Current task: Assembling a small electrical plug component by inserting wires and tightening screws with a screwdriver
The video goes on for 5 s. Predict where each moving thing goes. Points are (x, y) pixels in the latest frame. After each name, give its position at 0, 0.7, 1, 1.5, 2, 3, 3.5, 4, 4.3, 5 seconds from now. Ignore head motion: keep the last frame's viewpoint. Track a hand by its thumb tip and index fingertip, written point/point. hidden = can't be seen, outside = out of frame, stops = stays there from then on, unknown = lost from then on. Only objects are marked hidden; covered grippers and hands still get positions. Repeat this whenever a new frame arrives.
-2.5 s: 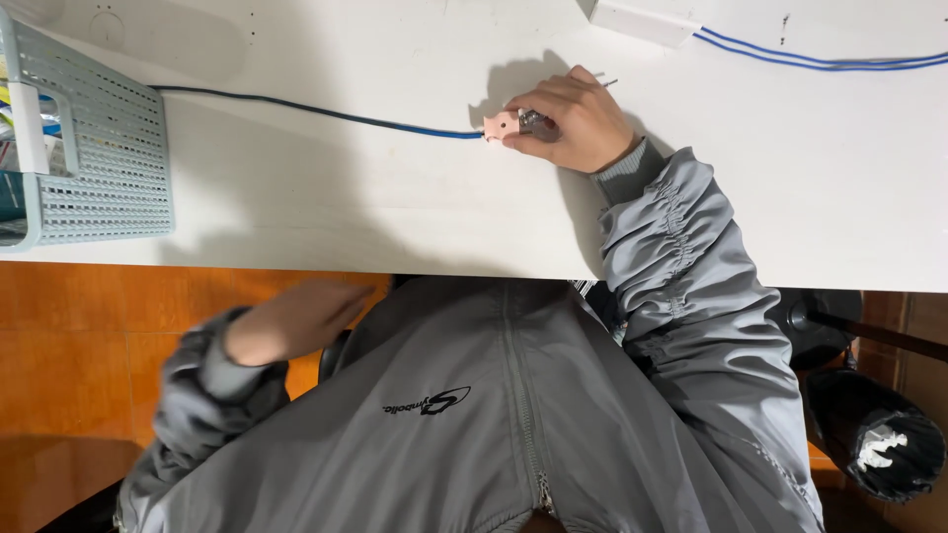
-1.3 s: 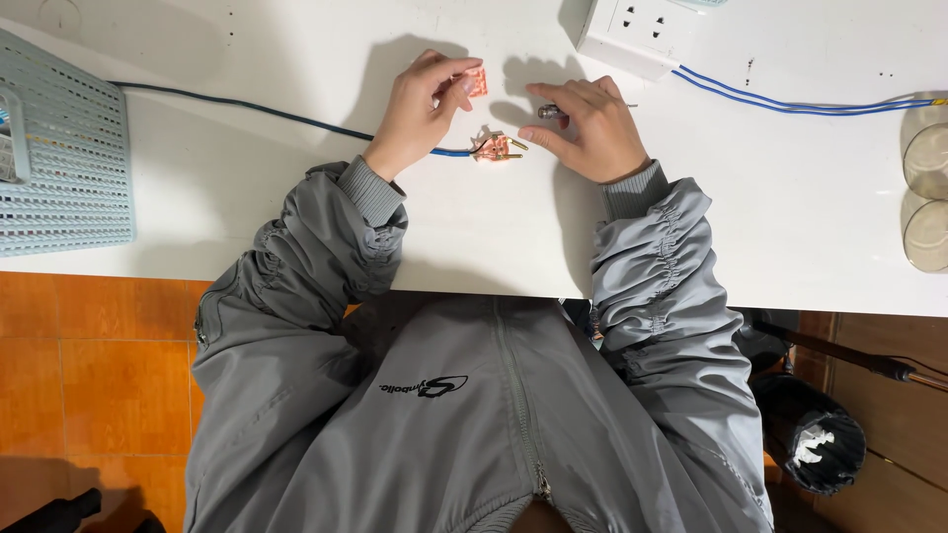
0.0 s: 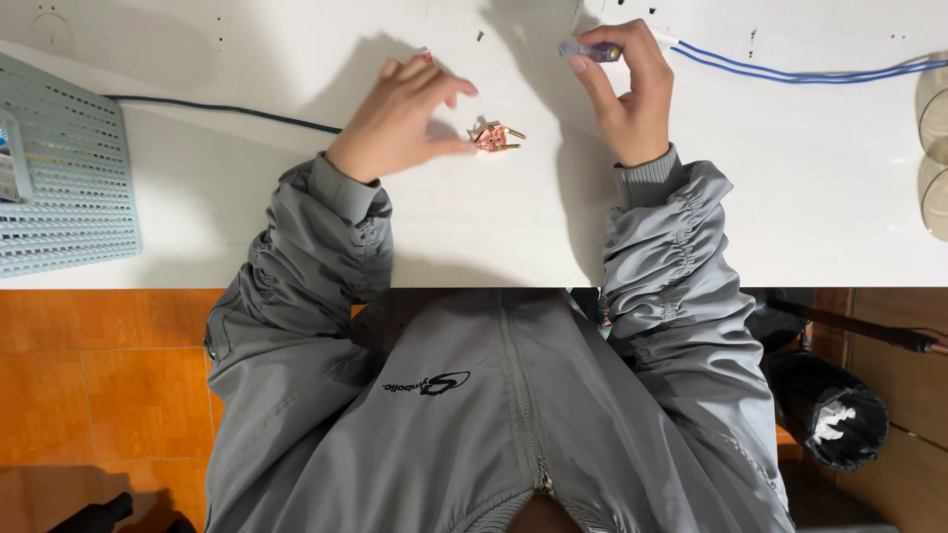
blue electrical cable with stripped ends: (274, 117) (285, 118) (286, 112) (275, 103) (256, 100) (257, 92) (254, 95) (239, 92) (234, 90) (229, 94)
pink plug shell half: (424, 55) (424, 55) (424, 55) (424, 55) (424, 55) (436, 76) (449, 87) stops
pink plug shell half: (490, 138) (490, 138) (490, 142) (484, 150) (484, 147) (538, 75) stops
clear tester screwdriver: (590, 50) (552, 66) (544, 53) stops
brass plug pin: (515, 133) (515, 133) (497, 119) (494, 107) (467, 67) (461, 72) (465, 57) (425, 20) stops
left hand: (469, 136)/(464, 91) (459, 152)/(449, 146) (458, 143)/(447, 138) (436, 100)/(431, 102) (414, 67)/(423, 74) (435, 91)/(425, 71) (442, 93)/(432, 55) (401, 49)/(387, 33) stops
right hand: (573, 61)/(579, 43) (561, 88)/(561, 57) (539, 118)/(533, 80) (491, 169)/(511, 110) (486, 166)/(487, 134) (532, 91)/(549, 57) (520, 140)/(524, 130) (550, 99)/(554, 81) (525, 126)/(527, 113) (505, 152)/(494, 141)

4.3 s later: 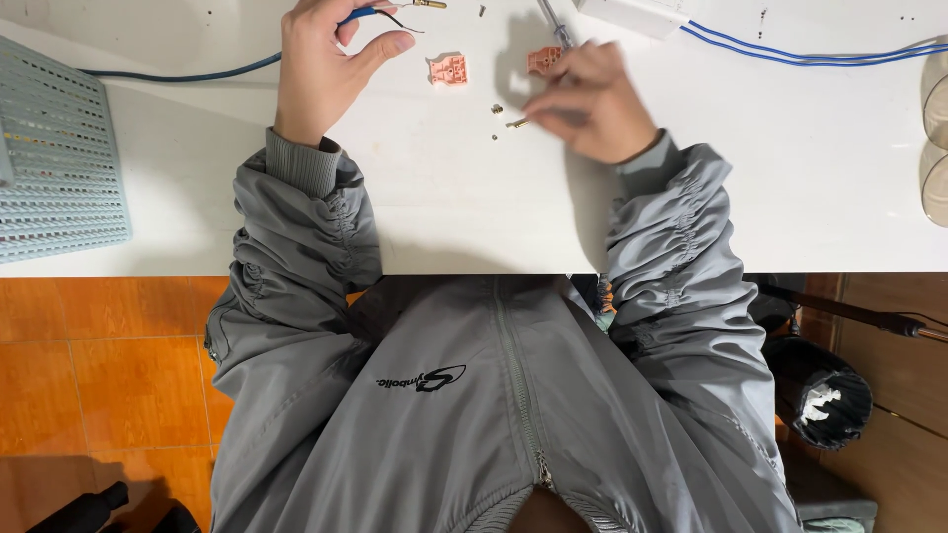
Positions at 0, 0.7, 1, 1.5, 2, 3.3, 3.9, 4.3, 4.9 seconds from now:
blue electrical cable with stripped ends: (230, 73) (224, 77) (225, 75) (228, 75) (223, 76) (230, 72) (231, 75) (237, 70) (257, 84)
brass plug pin: (431, 4) (431, 2) (432, 2) (431, 1) outside (434, 13) (434, 18) (438, 26) (480, 67)
tiny metal nut: (493, 136) (497, 127) (496, 121) (492, 81) (487, 37) (487, 37) (487, 37) (487, 37) hidden
left hand: (407, 36)/(388, 13) (406, 29)/(388, 17) (403, 27)/(388, 18) (402, 24)/(389, 11) (390, 21)/(385, 9) (398, 35)/(390, 16) (407, 43)/(396, 21) (414, 50)/(401, 23) (454, 74)/(451, 77)
right hand: (531, 112)/(532, 98) (510, 139)/(499, 128) (521, 127)/(508, 120) (498, 96)/(481, 86) (519, 19)/outside (543, 73)/(544, 42) (523, 130)/(524, 116) (496, 123)/(501, 95) (484, 88)/(491, 56)

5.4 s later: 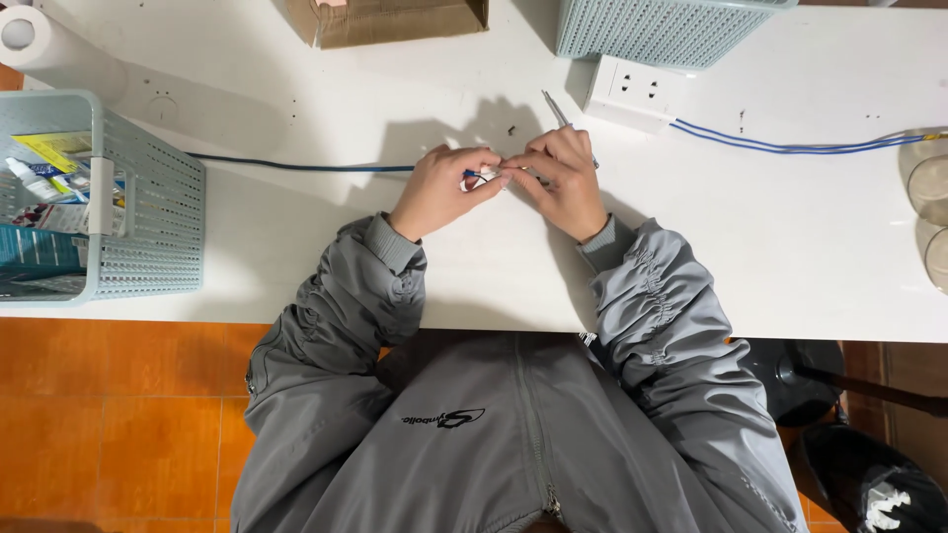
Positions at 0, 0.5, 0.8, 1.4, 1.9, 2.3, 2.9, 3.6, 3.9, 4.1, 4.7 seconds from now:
blue electrical cable with stripped ends: (326, 167) (326, 169) (326, 171) (326, 171) (325, 172) (327, 170) (328, 171) (330, 171) (323, 171) (309, 165) (307, 163)
brass plug pin: (499, 167) (501, 171) (503, 173) (500, 175) (501, 175) (502, 172) (505, 173) (502, 175) (534, 187) (526, 185) (526, 185)
left hand: (505, 179)/(502, 168) (503, 175)/(502, 173) (504, 176)/(503, 174) (503, 177)/(501, 179) (503, 176)/(501, 178) (503, 176)/(502, 175) (504, 176)/(502, 174) (501, 173)/(501, 175) (486, 168)/(487, 163) (428, 134)/(443, 128) (504, 185)/(508, 167)
right hand: (502, 170)/(509, 165) (507, 171)/(514, 167) (507, 175)/(515, 166) (506, 177)/(512, 167) (506, 176)/(513, 170) (504, 178)/(512, 159) (507, 174)/(515, 166) (504, 178)/(508, 157) (523, 170)/(530, 145) (548, 171)/(544, 150) (545, 186)/(551, 177)

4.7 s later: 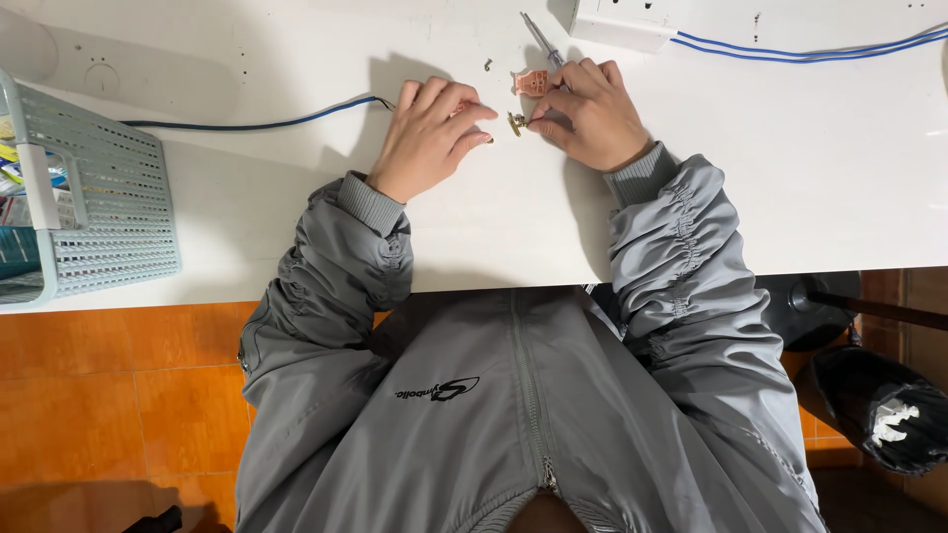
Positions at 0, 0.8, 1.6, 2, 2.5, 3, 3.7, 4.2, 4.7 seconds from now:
pink plug shell half: (453, 99) (453, 99) (453, 99) (453, 99) (453, 99) (452, 100) (450, 101) (480, 129) (479, 130)
brass plug pin: (524, 121) (513, 139) (497, 126) (502, 128) (495, 132) (497, 124) (510, 114) (502, 119) (503, 125)
left hand: (484, 131)/(486, 110) (473, 122)/(468, 123) (484, 135)/(485, 112) (483, 135)/(484, 124) (496, 137)/(501, 109) (494, 126)/(493, 97) (462, 116)/(450, 84) (494, 134)/(489, 116) (496, 129)/(496, 134)
right hand: (531, 127)/(537, 117) (536, 118)/(538, 105) (508, 135)/(508, 125) (507, 137)/(508, 127) (499, 135)/(499, 133) (496, 132)/(497, 125) (505, 117)/(509, 111) (502, 123)/(507, 118) (503, 130)/(505, 122)

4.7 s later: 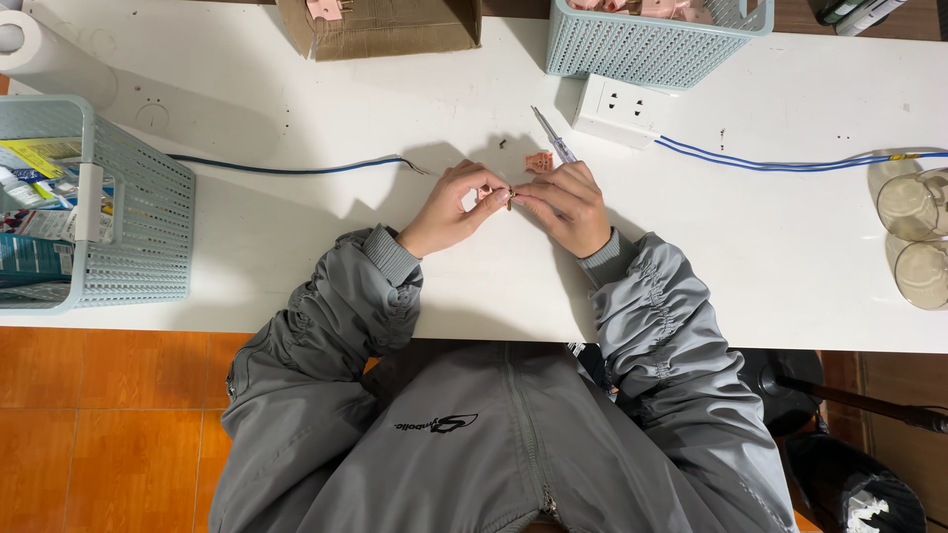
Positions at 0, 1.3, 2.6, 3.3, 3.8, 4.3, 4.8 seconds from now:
pink plug shell half: (496, 194) (493, 195) (505, 195) (510, 195) (513, 197) (526, 190) (533, 188)
left hand: (509, 195)/(509, 200) (493, 209)/(487, 184) (509, 205)/(506, 182) (513, 206)/(508, 182) (516, 208)/(514, 183) (519, 215)/(519, 179) (508, 197)/(506, 193)
right hand: (516, 197)/(518, 190) (517, 186)/(521, 182) (520, 188)/(518, 185) (529, 189)/(527, 187) (523, 190)/(529, 184) (535, 184)/(535, 184) (538, 179)/(543, 177)

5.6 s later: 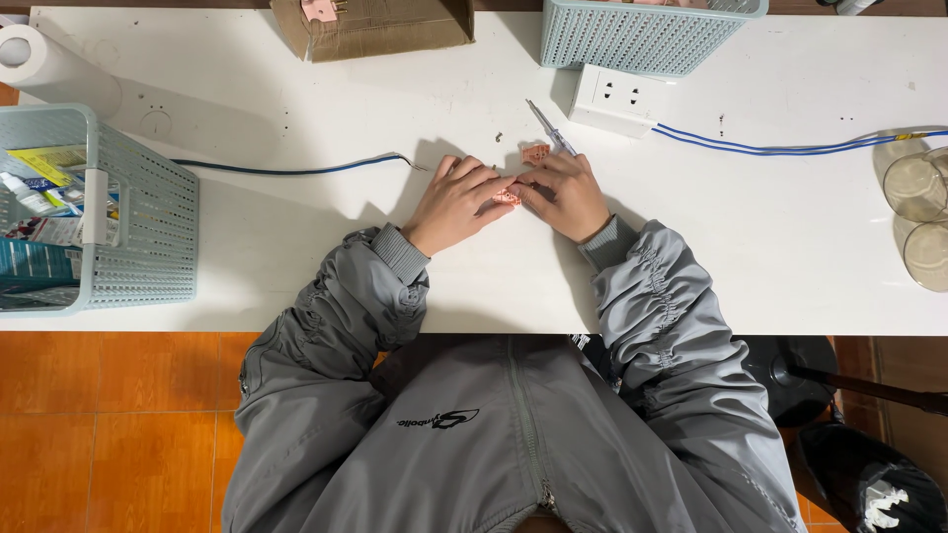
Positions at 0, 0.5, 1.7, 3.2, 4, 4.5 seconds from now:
right hand: (512, 189)/(521, 183) (514, 189)/(522, 185) (528, 177)/(531, 159) (513, 190)/(525, 184) stops

